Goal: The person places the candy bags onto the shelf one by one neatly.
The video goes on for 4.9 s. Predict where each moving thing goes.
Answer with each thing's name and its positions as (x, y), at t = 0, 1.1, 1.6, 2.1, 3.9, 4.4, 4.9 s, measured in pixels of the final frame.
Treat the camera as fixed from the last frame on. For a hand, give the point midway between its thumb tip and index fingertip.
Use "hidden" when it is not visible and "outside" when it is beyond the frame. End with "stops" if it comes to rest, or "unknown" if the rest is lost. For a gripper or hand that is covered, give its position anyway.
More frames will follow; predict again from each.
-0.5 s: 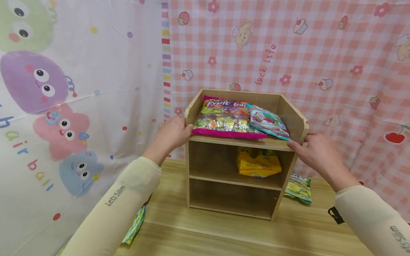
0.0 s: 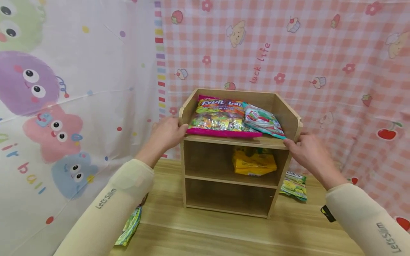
green and yellow Fox's candy bag: (129, 228) (129, 228) (129, 228) (129, 228) hidden (141, 232) (150, 230)
left hand: (185, 128) (163, 147) (140, 175) (113, 213) unknown

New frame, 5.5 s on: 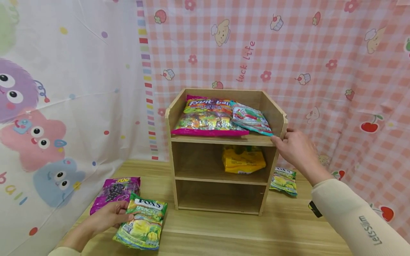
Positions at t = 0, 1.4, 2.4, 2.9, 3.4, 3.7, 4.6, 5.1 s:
green and yellow Fox's candy bag: (142, 223) (179, 202) (197, 183) (199, 178) (198, 178) (198, 176) (196, 166) (196, 164)
left hand: (135, 211) (169, 191) (183, 174) (184, 170) (188, 178) (194, 184) (196, 176) (198, 174)

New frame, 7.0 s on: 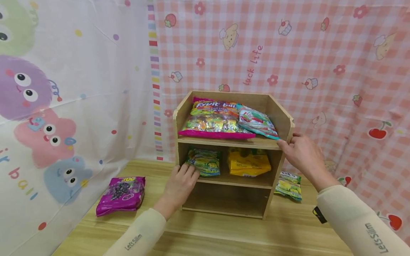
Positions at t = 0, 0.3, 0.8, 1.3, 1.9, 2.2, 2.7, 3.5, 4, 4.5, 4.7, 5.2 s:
left hand: (196, 171) (191, 169) (192, 170) (191, 169) (189, 169) (189, 169) (189, 172) (190, 175) (208, 178) (210, 181) stops

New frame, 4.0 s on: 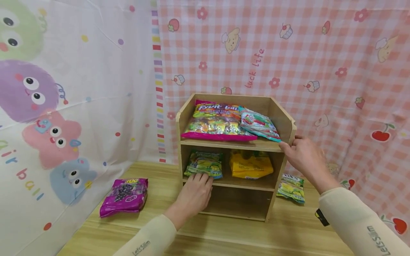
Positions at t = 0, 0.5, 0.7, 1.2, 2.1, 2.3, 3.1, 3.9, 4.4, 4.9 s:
left hand: (211, 180) (212, 182) (212, 183) (212, 184) (206, 185) (203, 189) (176, 204) (132, 190) (119, 196) unknown

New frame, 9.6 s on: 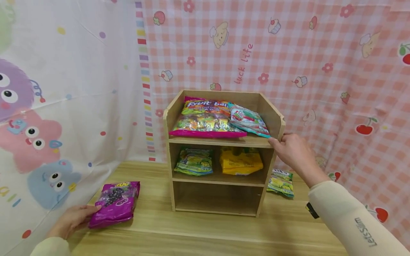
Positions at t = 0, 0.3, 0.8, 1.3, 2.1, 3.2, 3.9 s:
purple grape candy bag: (115, 203) (115, 204) (116, 204) (117, 202) (119, 199) (133, 198) (144, 209)

